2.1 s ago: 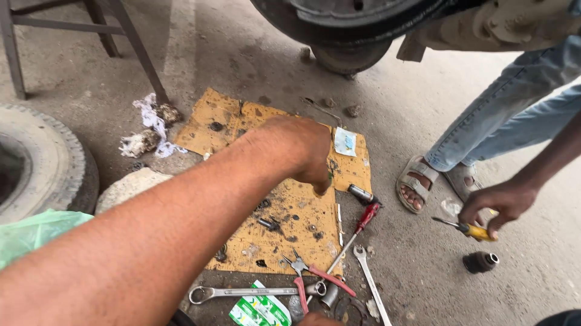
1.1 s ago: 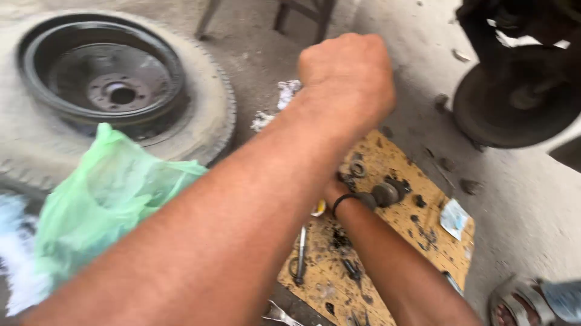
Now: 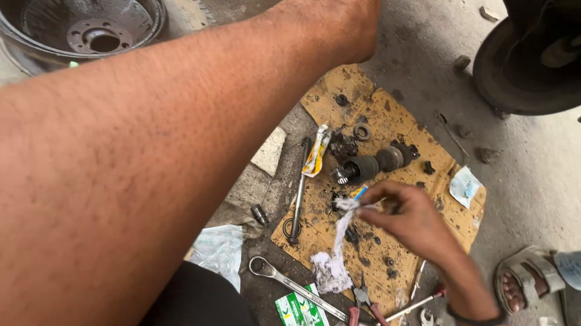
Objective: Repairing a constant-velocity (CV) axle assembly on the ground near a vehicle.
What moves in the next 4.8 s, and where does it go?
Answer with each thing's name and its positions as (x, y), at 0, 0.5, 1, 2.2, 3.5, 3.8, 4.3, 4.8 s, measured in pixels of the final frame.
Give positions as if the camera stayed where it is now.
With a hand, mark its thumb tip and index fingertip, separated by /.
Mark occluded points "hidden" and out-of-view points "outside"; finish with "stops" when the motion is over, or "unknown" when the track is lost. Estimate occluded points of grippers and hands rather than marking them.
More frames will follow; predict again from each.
white cotton rag: (336, 258) (387, 209) outside (580, 303) (511, 289) (512, 307) (539, 279) (505, 291)
green leaf with grease: hidden (404, 92) (348, 118) (359, 118) (348, 117) (358, 122) (345, 120) (349, 122)
left hand: (353, 38)/(354, 22) (404, 108)/(374, 86) (347, 135)/(334, 106) (361, 140)/(338, 111) (348, 136)/(328, 108) (358, 140)/(337, 112) (343, 137)/(323, 109) (347, 140)/(327, 110)
right hand: (362, 217)/(362, 205) (412, 226)/(411, 225) outside outside/(555, 303) (506, 293)/(518, 297) (523, 319)/(511, 303) (560, 287)/(526, 283) (521, 296)/(521, 296)

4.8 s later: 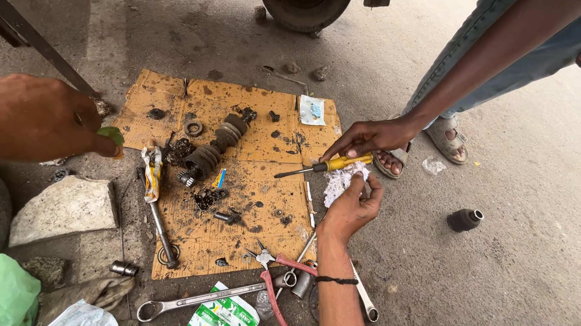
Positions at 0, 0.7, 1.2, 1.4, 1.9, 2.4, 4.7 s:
white cotton rag: (343, 182) (370, 180) (261, 205) (237, 274) hidden hidden (41, 84)
green leaf with grease: (112, 137) (114, 141) (103, 132) (95, 134) (108, 129) (136, 135) (123, 171)
left hand: (118, 157)/(80, 141) (119, 161)/(84, 146) (115, 151)/(76, 134) (108, 151)/(77, 127) (117, 147)/(78, 129) (137, 148)/(106, 136) (113, 191)/(106, 169)
right hand: (358, 176)/(361, 175) (389, 175)/(397, 172) (270, 191)/(272, 190) (229, 253)/(231, 248) (195, 306)/(196, 286) (226, 320)/(219, 305) unknown

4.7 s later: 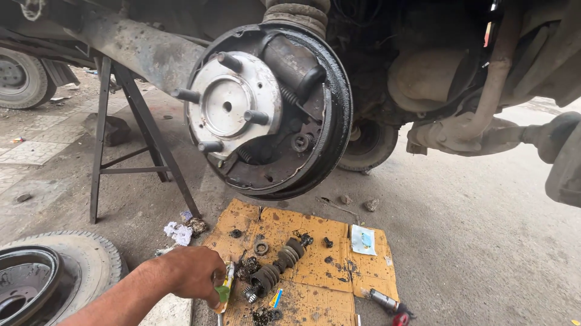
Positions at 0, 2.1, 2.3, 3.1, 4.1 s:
green leaf with grease: (222, 293) (206, 293) (208, 302) (265, 265) (313, 298)
left hand: (214, 311)/(212, 290) (192, 298)/(192, 290) (200, 304)/(199, 295) (269, 281)/(258, 260) (312, 314)/(306, 294)

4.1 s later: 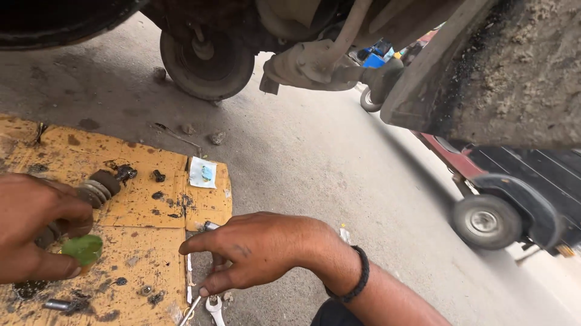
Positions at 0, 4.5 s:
green leaf with grease: (83, 249) outside
left hand: (78, 272)/(69, 246) outside
right hand: (204, 297)/(185, 256) (205, 277)/(191, 246)

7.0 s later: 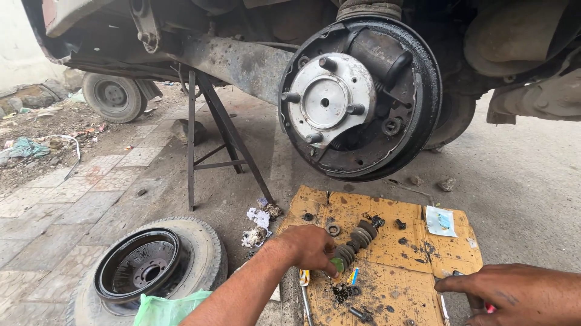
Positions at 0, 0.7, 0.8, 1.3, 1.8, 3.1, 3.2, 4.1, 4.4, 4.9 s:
left hand: (338, 279)/(324, 263) (337, 282)/(323, 263) (336, 280)/(324, 262) (341, 280)/(327, 261) (341, 279)/(326, 261) (339, 271)/(326, 258) (335, 268)/(325, 256) (335, 265)/(320, 256) (336, 268)/(323, 258) (337, 275)/(324, 263)
right hand: outside/(444, 292) (474, 324)/(440, 288) (472, 319)/(439, 284) (477, 322)/(450, 289) (477, 318)/(453, 288) (473, 308)/(455, 285) (471, 305)/(456, 286) (476, 309)/(451, 281) (469, 311)/(445, 288) (473, 315)/(444, 289)

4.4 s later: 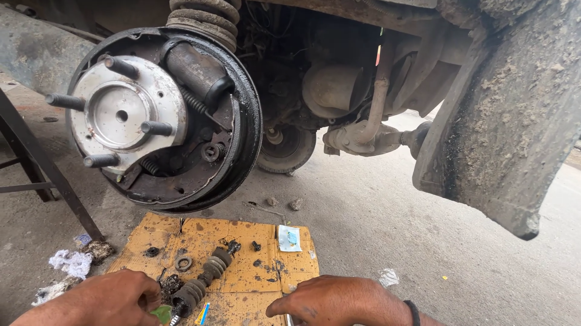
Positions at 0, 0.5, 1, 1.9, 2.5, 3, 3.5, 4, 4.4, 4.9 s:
left hand: (158, 325)/(144, 313) outside/(143, 322) outside outside stops

